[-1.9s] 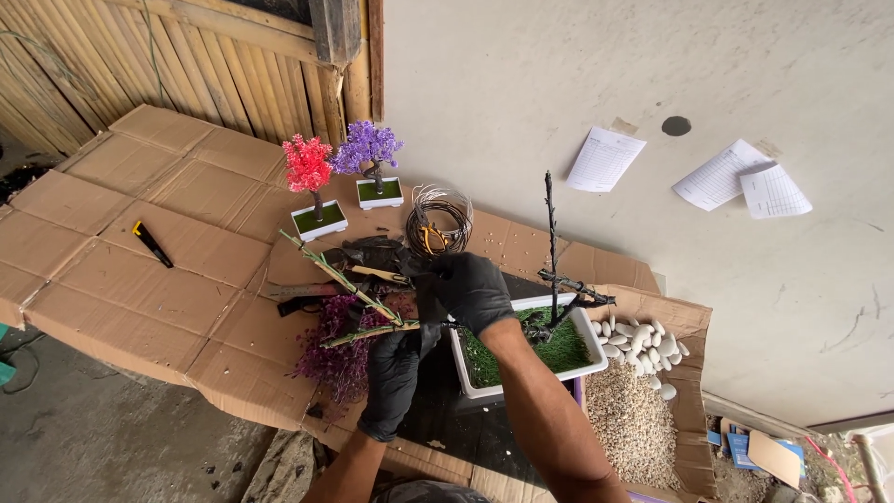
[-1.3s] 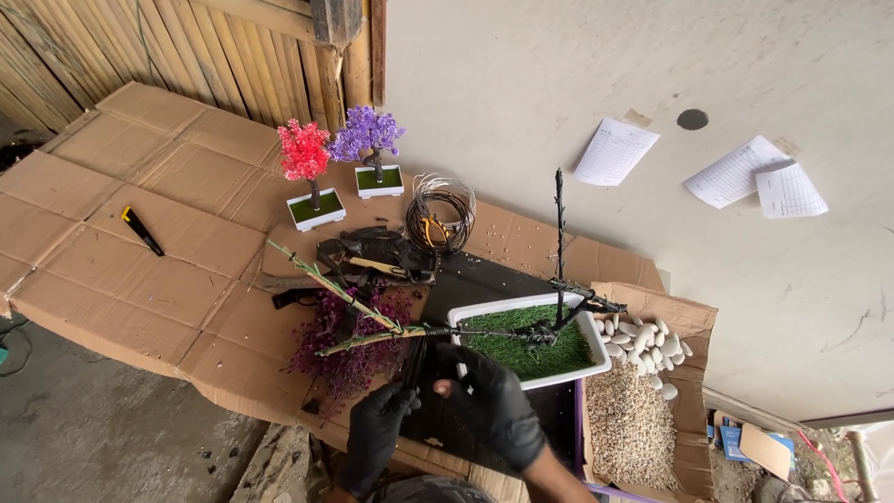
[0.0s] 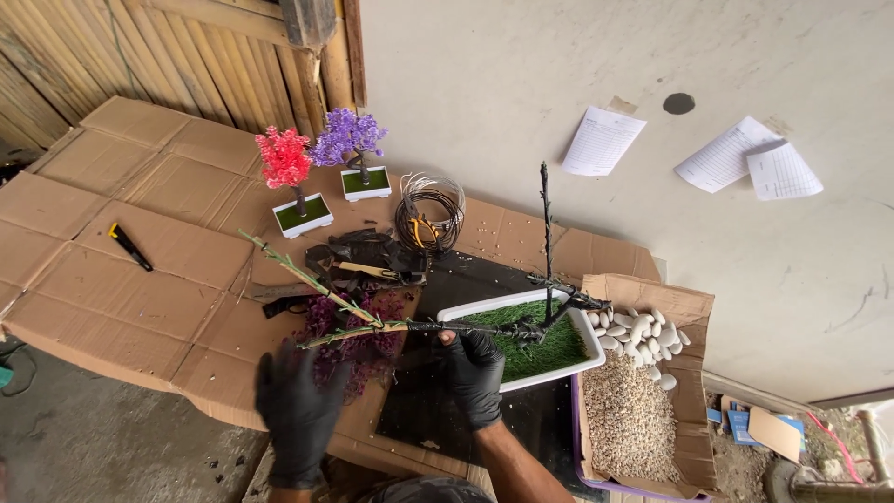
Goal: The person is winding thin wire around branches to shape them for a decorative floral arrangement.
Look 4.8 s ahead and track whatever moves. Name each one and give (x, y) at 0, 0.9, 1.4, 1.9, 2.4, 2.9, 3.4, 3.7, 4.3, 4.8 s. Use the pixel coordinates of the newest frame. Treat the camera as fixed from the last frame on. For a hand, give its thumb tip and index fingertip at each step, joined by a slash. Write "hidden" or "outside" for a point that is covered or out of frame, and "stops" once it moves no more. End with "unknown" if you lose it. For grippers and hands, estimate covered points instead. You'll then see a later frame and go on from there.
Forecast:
forked wired branch in white planter: (450, 327) (444, 327) (436, 330) (431, 332) (431, 337) (434, 333) (419, 334) (400, 335) (434, 333) (428, 336)
black plastic wrapping strip: (433, 342) (427, 364) (415, 354) (400, 359) (402, 366) (412, 360) (403, 353) (411, 351) (435, 289) (413, 296)
left hand: (362, 366)/(328, 349) (424, 360)/(423, 353) (416, 365)/(421, 357) (393, 344)/(394, 339) (402, 343)/(402, 333) (405, 345)/(403, 328) (409, 339)/(408, 325) (420, 341)/(406, 315) (420, 335)/(408, 327) (413, 335)/(406, 329)
right hand: (443, 331)/(439, 338) (445, 383)/(443, 354) (408, 340)/(406, 343) (402, 345)/(400, 339) (403, 350)/(402, 343) (408, 374)/(406, 375) (411, 348)/(409, 361) (397, 312)/(395, 325) (456, 280)/(449, 251) (439, 278)/(414, 242)

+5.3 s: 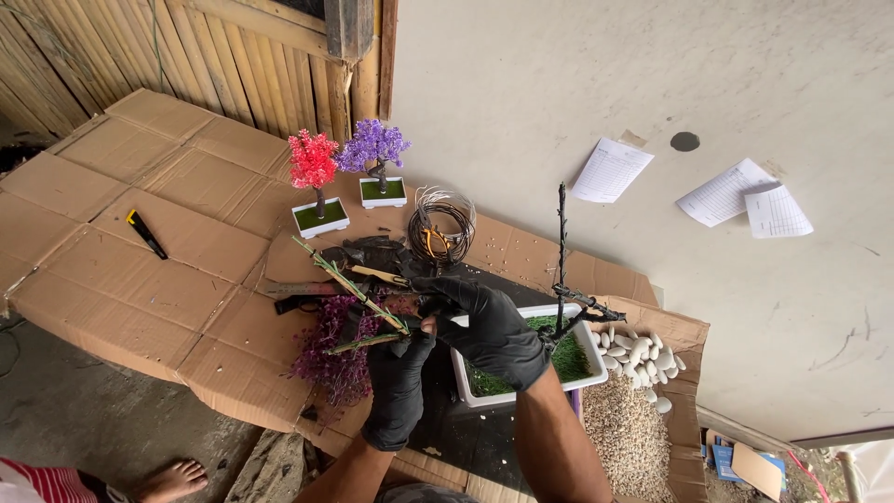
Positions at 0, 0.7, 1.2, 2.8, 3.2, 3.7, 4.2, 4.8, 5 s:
forked wired branch in white planter: (423, 333) (447, 335) (445, 336) (448, 329) (454, 333) (454, 333) (458, 333) (434, 334) (430, 330)
black plastic wrapping strip: (427, 300) (417, 303) (414, 311) (439, 356) (415, 372) (415, 391) (420, 391) (451, 381) (449, 365)
left hand: (436, 326)/(416, 300) (430, 345)/(419, 323) (423, 335)/(415, 317) (410, 369)/(402, 346) (411, 403)/(404, 376) (385, 429)/(380, 408) (411, 344)/(409, 328) (416, 345)/(415, 323) (419, 345)/(413, 317)
right hand: (428, 323)/(417, 287) (420, 310)/(400, 284) (398, 312)/(395, 295) unknown

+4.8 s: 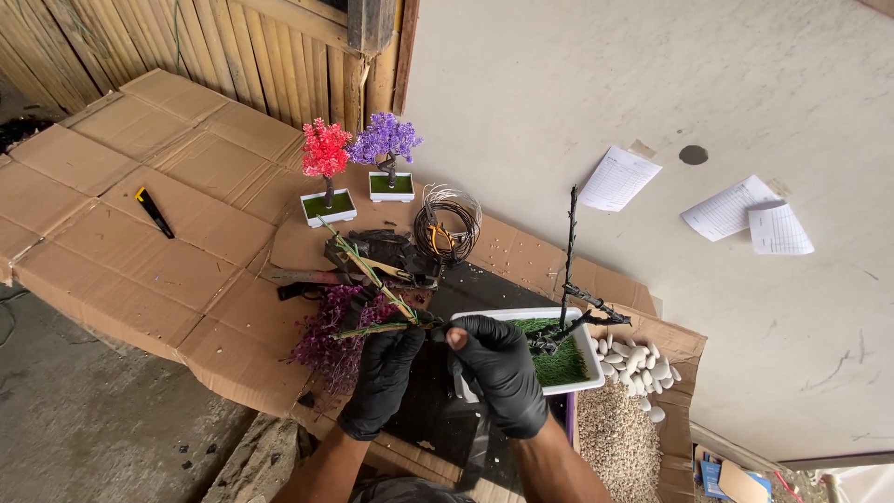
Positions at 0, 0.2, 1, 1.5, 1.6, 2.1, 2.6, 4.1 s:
black plastic wrapping strip: (455, 370) (454, 355) (491, 348) (499, 343) (495, 343) (410, 353) (414, 369) (471, 349)
left hand: (419, 336)/(419, 314) (422, 336)/(418, 309) (428, 317)/(426, 290) (434, 317)/(432, 296) (433, 326)/(429, 305) (399, 383)/(395, 356) (396, 386)/(401, 375) (442, 337)/(443, 328)
right hand: (449, 331)/(442, 338) (448, 308)/(441, 323) (451, 283)/(439, 288) (490, 296)/(470, 279) (506, 309)/(479, 281) (489, 406)/(490, 392) (434, 360)/(418, 348) (459, 331)/(457, 330)

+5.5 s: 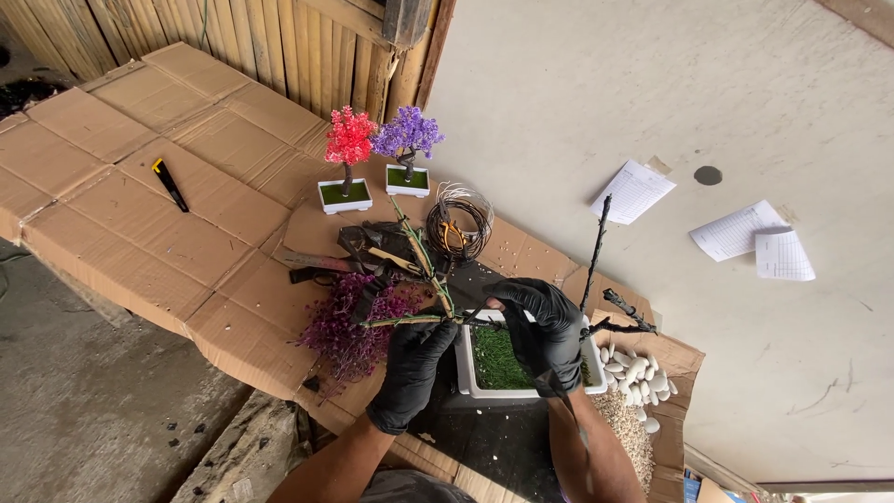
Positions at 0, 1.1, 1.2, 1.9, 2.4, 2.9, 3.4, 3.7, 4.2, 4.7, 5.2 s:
black plastic wrapping strip: (522, 335) (557, 333) (557, 333) (539, 317) (454, 285) (451, 369) (481, 352) (462, 350) (430, 389) (431, 380) (439, 351)
left hand: (452, 327)/(450, 313) (450, 328)/(450, 316) (452, 328)/(450, 317) (437, 326)/(428, 298) (444, 326)/(429, 298) (443, 346)/(451, 329) (442, 355)/(442, 360) (443, 357)/(448, 365) (436, 378)/(426, 395) (415, 342)/(399, 302) (444, 362)/(440, 345)
right hand: (490, 297)/(492, 288) (465, 269)/(461, 265) (467, 273)/(463, 268) (453, 281)/(450, 270) (448, 280)/(451, 260) (467, 343)/(474, 342) (521, 374)/(531, 346) (480, 323)/(481, 318) (453, 342)/(457, 334) (450, 365)/(442, 353) (448, 375)/(440, 366)

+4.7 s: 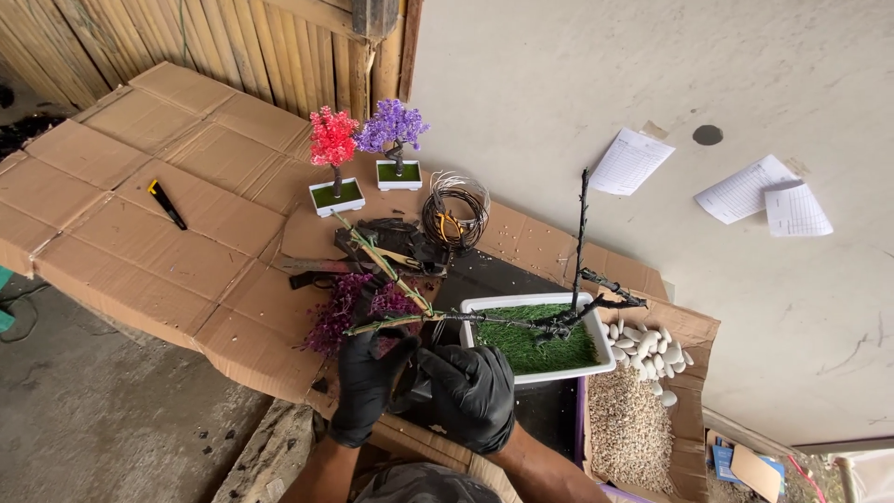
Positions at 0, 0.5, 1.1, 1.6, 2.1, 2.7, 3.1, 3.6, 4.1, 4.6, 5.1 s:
forked wired branch in white planter: (461, 317) (463, 318) (428, 320) (432, 320) (449, 319) (536, 328) (439, 317) (445, 319) (440, 316) (433, 312) (441, 313)
black plastic wrapping strip: (416, 380) (426, 349) (424, 373) (421, 373) (450, 318) (454, 299) (456, 259) (446, 268) (435, 272) (430, 284) (459, 345)
left hand: (409, 341)/(388, 302) (436, 359)/(429, 343) (429, 352)/(429, 340) (431, 350)/(429, 337) (437, 299)/(438, 305) (460, 233)/(448, 242) (473, 168)/(465, 178) (334, 128)/(304, 149) (394, 313)/(408, 314) (416, 290)/(431, 289) (444, 291)/(451, 285)
right hand: (435, 362)/(424, 352) (434, 373)/(423, 365) (440, 323)/(441, 315) (454, 315)/(449, 320) (456, 316)/(446, 309) (452, 308)/(446, 305) (443, 308)/(440, 308) (455, 321)/(448, 311) (451, 318)/(444, 311) (445, 314)/(442, 308) (466, 303)/(455, 292)

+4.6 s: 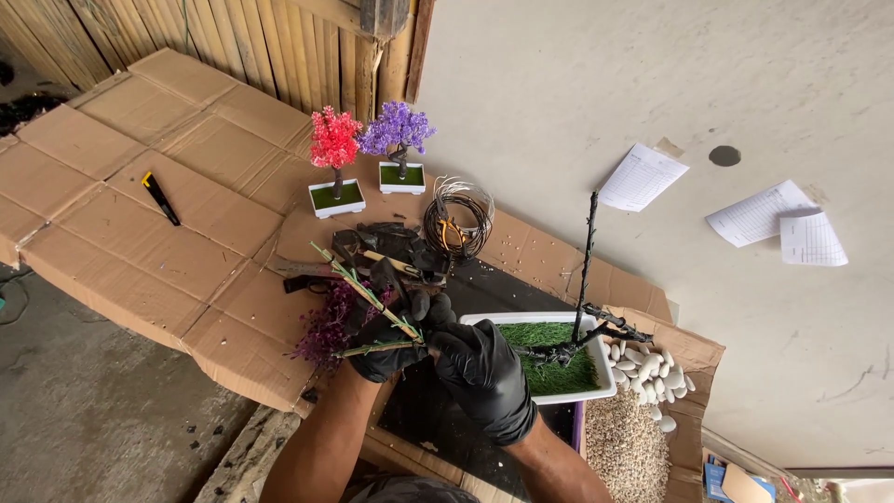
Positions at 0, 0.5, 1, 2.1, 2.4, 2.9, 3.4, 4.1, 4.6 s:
black plastic wrapping strip: (423, 307) (451, 376) (445, 343) (434, 344) (434, 347) (443, 354) stops
left hand: (409, 308)/(425, 308) (438, 312)/(446, 306) (438, 316)/(448, 303) (439, 348)/(451, 321) (438, 363)/(450, 334) (428, 345)/(440, 337) (450, 361)/(456, 343) (454, 360)/(456, 330) (454, 365)/(455, 329)
right hand: (437, 346)/(434, 340) (460, 335)/(449, 325) (442, 332)/(449, 317) (429, 338)/(430, 325) (445, 333)/(430, 336) (438, 339)/(434, 340) (433, 352)/(432, 348) (450, 350)/(446, 344) (452, 347)/(443, 351)

